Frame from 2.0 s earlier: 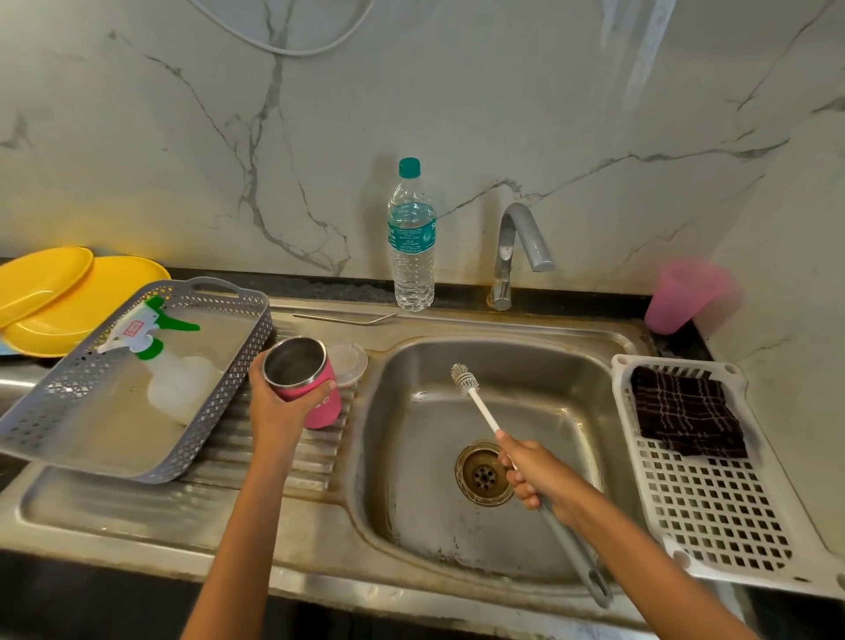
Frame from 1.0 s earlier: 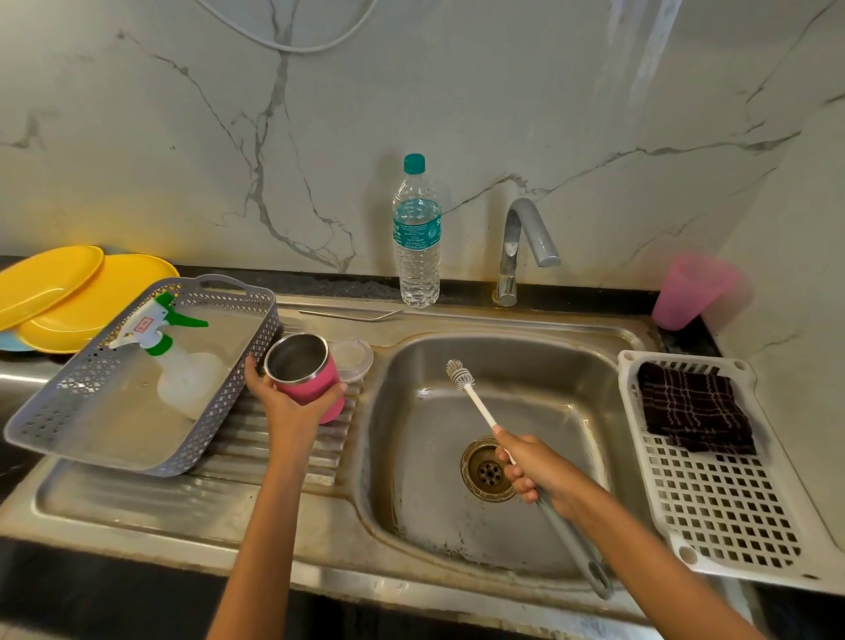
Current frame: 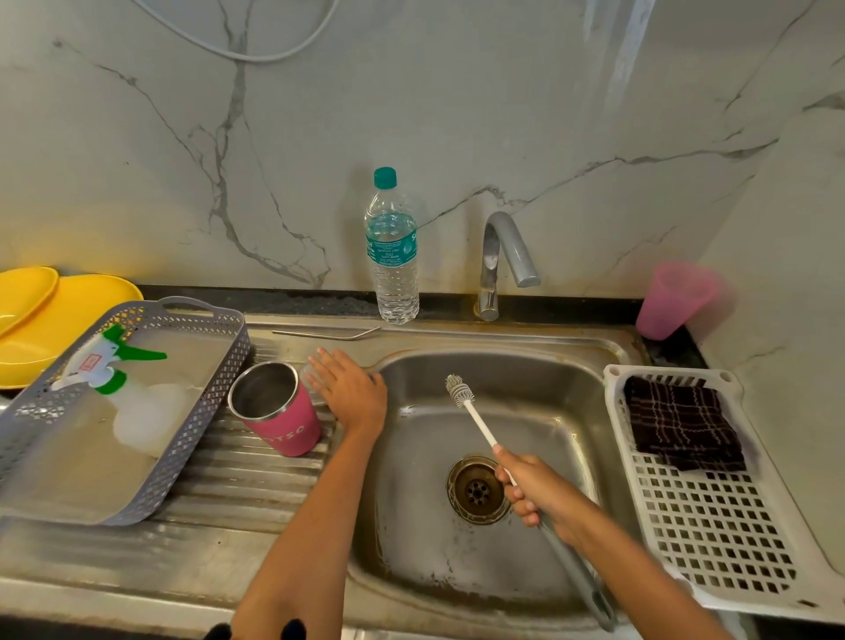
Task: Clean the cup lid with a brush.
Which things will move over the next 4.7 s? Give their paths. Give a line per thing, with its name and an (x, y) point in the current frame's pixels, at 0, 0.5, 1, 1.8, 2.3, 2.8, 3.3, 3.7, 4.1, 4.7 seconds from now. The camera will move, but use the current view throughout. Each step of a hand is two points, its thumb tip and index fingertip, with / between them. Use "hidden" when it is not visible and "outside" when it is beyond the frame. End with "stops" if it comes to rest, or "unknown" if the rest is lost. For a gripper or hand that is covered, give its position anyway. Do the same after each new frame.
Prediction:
white and grey bottle brush: (492, 442) (493, 445) (509, 452) (542, 444) (537, 435) (551, 430) (527, 456) (515, 462) (523, 440) (507, 433)
clear plastic cup lid: (312, 377) (317, 374) (435, 388) (451, 393) (463, 401) (467, 400) (467, 377) (453, 376) (478, 370) (474, 358)
left hand: (371, 376)/(332, 354) (359, 376)/(341, 359) (420, 362)/(439, 377) (443, 359)/(449, 367) (448, 364)/(458, 375) (453, 365)/(464, 373) (453, 344)/(449, 343) (431, 342)/(427, 347) (454, 340)/(447, 342) (454, 331)/(463, 339)
right hand: (495, 442)/(501, 478) (494, 443)/(501, 479) (508, 459)/(508, 470) (546, 440)/(552, 444) (546, 433)/(549, 440) (562, 426)/(563, 435) (536, 453)/(538, 466) (515, 463)/(518, 493) (522, 443)/(520, 477) (505, 433)/(502, 462)

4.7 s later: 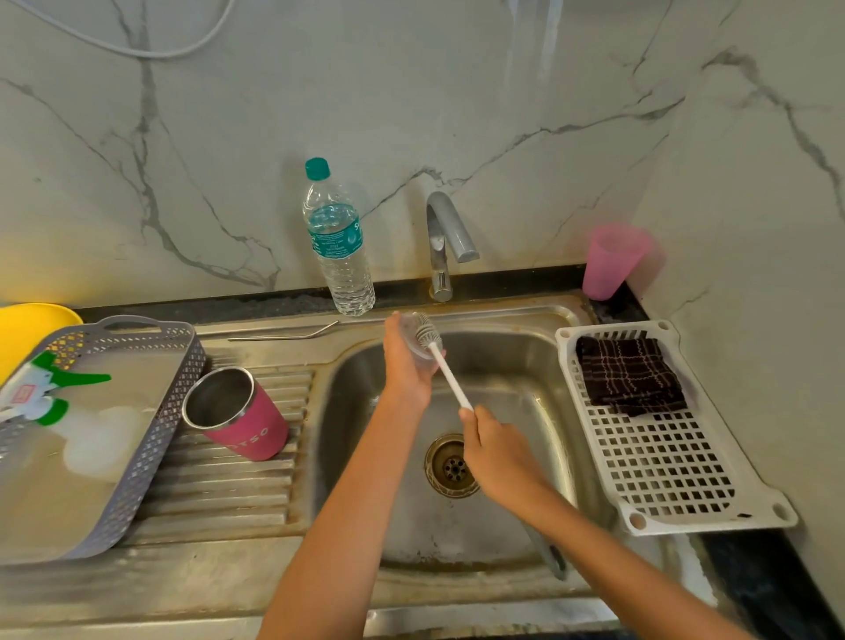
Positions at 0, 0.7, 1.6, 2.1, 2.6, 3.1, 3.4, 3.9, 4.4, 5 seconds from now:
white and grey bottle brush: (466, 405) (472, 413) (499, 392) (499, 401) (495, 408) (502, 402) (491, 401) (488, 402) (481, 420) (469, 389)
clear plastic cup lid: (417, 335) (412, 337) (417, 355) (419, 357) (417, 362) (395, 362) (392, 362) (406, 357) (417, 373) (437, 356)
left hand: (407, 315)/(419, 322) (404, 311)/(413, 321) (415, 328)/(423, 331) (428, 342)/(431, 343) (422, 336)/(427, 338) (394, 340)/(402, 343) (368, 339)/(400, 341) (386, 332)/(400, 345) (391, 340)/(411, 359) (424, 330)/(425, 341)
right hand: (463, 405)/(465, 434) (469, 414)/(473, 442) (503, 391)/(507, 412) (502, 396)/(510, 413) (500, 404)/(509, 428) (507, 400)/(511, 409) (491, 404)/(506, 440) (491, 405)/(489, 437) (479, 425)/(485, 444) (471, 390)/(468, 426)

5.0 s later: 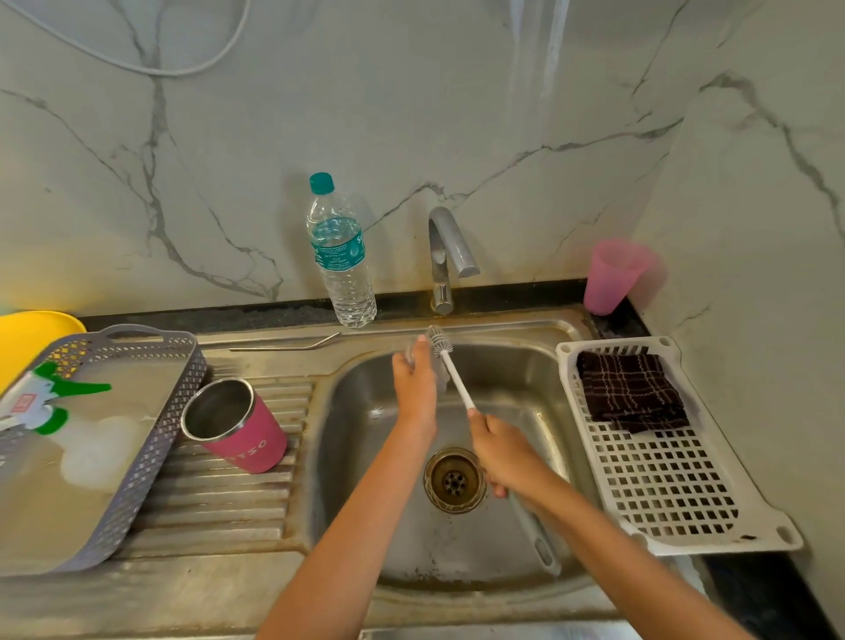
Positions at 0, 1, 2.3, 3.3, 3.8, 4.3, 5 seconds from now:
white and grey bottle brush: (469, 404) (470, 411) (456, 420) (464, 411) (449, 421) (457, 401) (454, 422)
clear plastic cup lid: (437, 369) (436, 369) (415, 365) (426, 370) (406, 363) (424, 372) (412, 367)
left hand: (425, 343)/(425, 354) (422, 339)/(424, 352) (402, 333)/(405, 345) (414, 338)/(417, 353) (394, 333)/(394, 348) (409, 339)/(411, 357) (398, 336)/(404, 354)
right hand: (471, 404)/(467, 441) (470, 415)/(468, 447) (459, 423)/(456, 456) (464, 414)/(462, 447) (451, 421)/(452, 459) (457, 403)/(455, 436) (456, 422)/(453, 460)

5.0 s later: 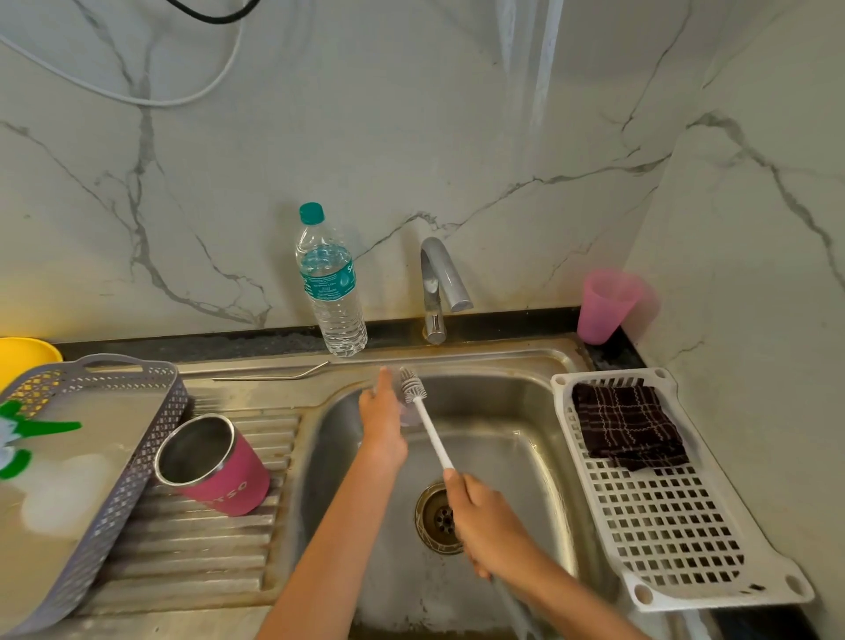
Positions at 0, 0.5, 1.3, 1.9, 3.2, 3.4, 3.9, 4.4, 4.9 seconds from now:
white and grey bottle brush: (446, 463) (464, 457) (459, 474) (462, 457) (450, 476) (456, 456) (454, 475) (467, 436) (466, 458)
clear plastic cup lid: (403, 400) (415, 401) (396, 399) (412, 402) (388, 396) (403, 395) (390, 385) (420, 385) (401, 383)
left hand: (389, 368)/(395, 386) (396, 381)/(416, 387) (379, 378)/(399, 379) (390, 373)/(411, 382) (368, 370)/(385, 378) (384, 377)/(401, 386) (375, 357)/(390, 369) (399, 360)/(404, 363) (378, 362)/(385, 366)
right hand: (448, 464)/(445, 505) (464, 459)/(458, 484) (456, 477)/(460, 503) (459, 457)/(460, 483) (448, 476)/(451, 500) (453, 458)/(454, 481) (450, 473)/(451, 501) (468, 433)/(465, 469) (465, 461)/(464, 494)

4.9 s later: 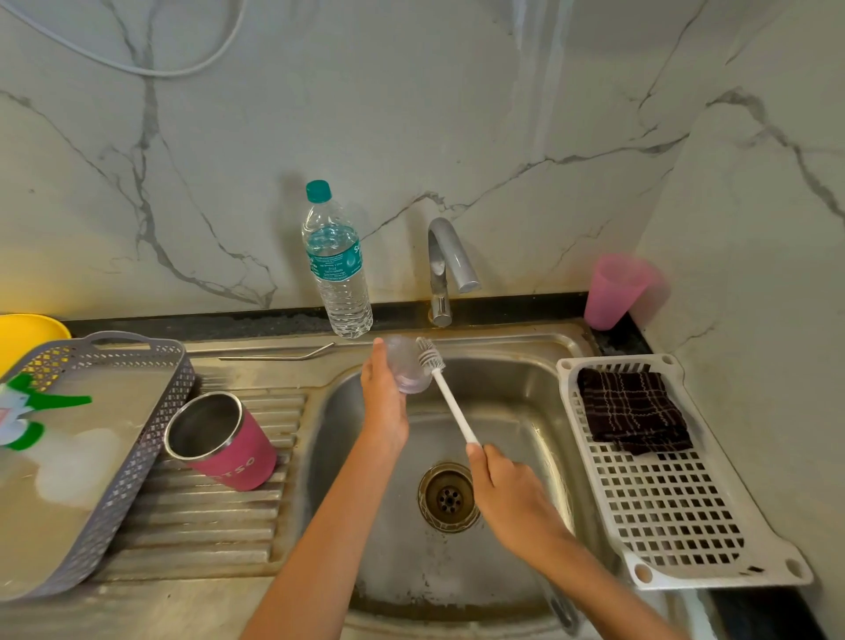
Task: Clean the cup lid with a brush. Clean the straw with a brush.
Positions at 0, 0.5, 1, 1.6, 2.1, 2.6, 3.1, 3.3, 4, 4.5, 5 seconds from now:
white and grey bottle brush: (471, 438) (480, 443) (484, 423) (491, 440) (472, 452) (472, 445) (470, 449) (470, 445) (472, 435) (477, 438) (501, 475)
clear plastic cup lid: (407, 364) (405, 366) (418, 368) (417, 382) (312, 373) (283, 373) (274, 394) stops
bent metal straw: (279, 358) (279, 358) (279, 358) (279, 358) (279, 358) (279, 358) (279, 358) (279, 358) (284, 335) (297, 316) (371, 382)
left hand: (385, 343)/(391, 347) (381, 345)/(389, 351) (392, 349)/(404, 353) (396, 356)/(406, 361) (314, 366)/(299, 364) (306, 384)/(294, 370) (318, 371)/(285, 354) (324, 355)/(312, 340) (309, 348)/(318, 336) (339, 340)/(345, 333) (379, 374)/(370, 372)
right hand: (471, 441)/(469, 473) (480, 442)/(478, 477) (486, 423)/(483, 460) (492, 439)/(496, 476) (473, 452)/(479, 489) (472, 444)/(477, 479) (470, 447)/(472, 479) (470, 442)/(475, 475) (472, 433)/(474, 465) (477, 436)/(479, 472) (490, 481)/(493, 495)

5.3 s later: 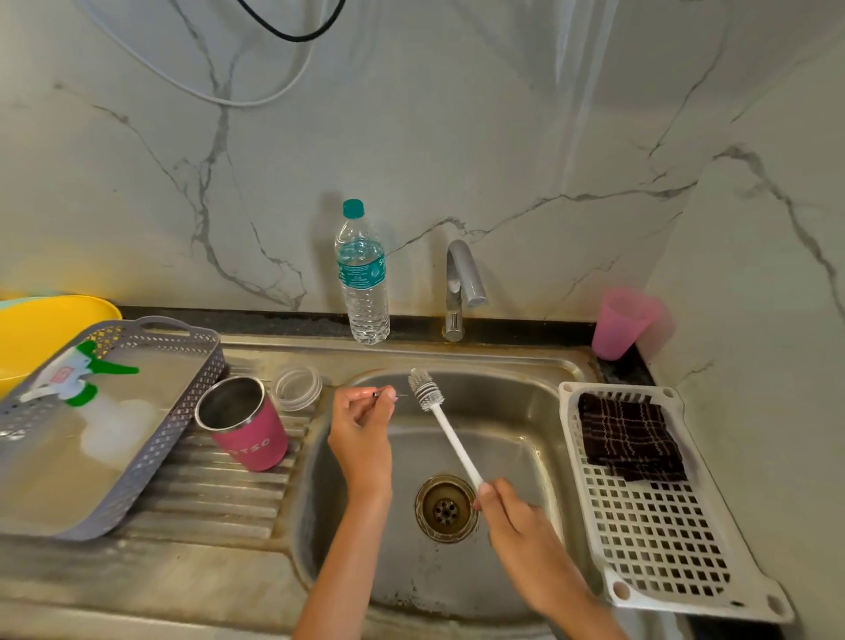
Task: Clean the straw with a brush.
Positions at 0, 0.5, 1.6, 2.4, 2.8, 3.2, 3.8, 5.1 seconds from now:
white and grey bottle brush: (477, 480) (450, 475) (432, 480) (450, 459) (438, 455) (445, 455) (436, 455) (450, 421)
bent metal straw: (376, 393) (373, 390) (361, 386) (395, 373) (416, 376) (390, 365) (382, 361) (375, 355)
left hand: (391, 392)/(376, 394) (387, 391)/(374, 392) (366, 388)/(368, 375) (361, 370)/(358, 363) (355, 374)/(355, 374) (362, 369)/(356, 370) (368, 371)/(362, 371) (356, 363)/(352, 346)
right hand: (480, 487)/(477, 511) (449, 480)/(448, 496) (431, 486)/(432, 497) (450, 462)/(448, 483) (438, 460)/(440, 477) (442, 462)/(444, 475) (433, 462)/(438, 473) (448, 423)/(452, 441)

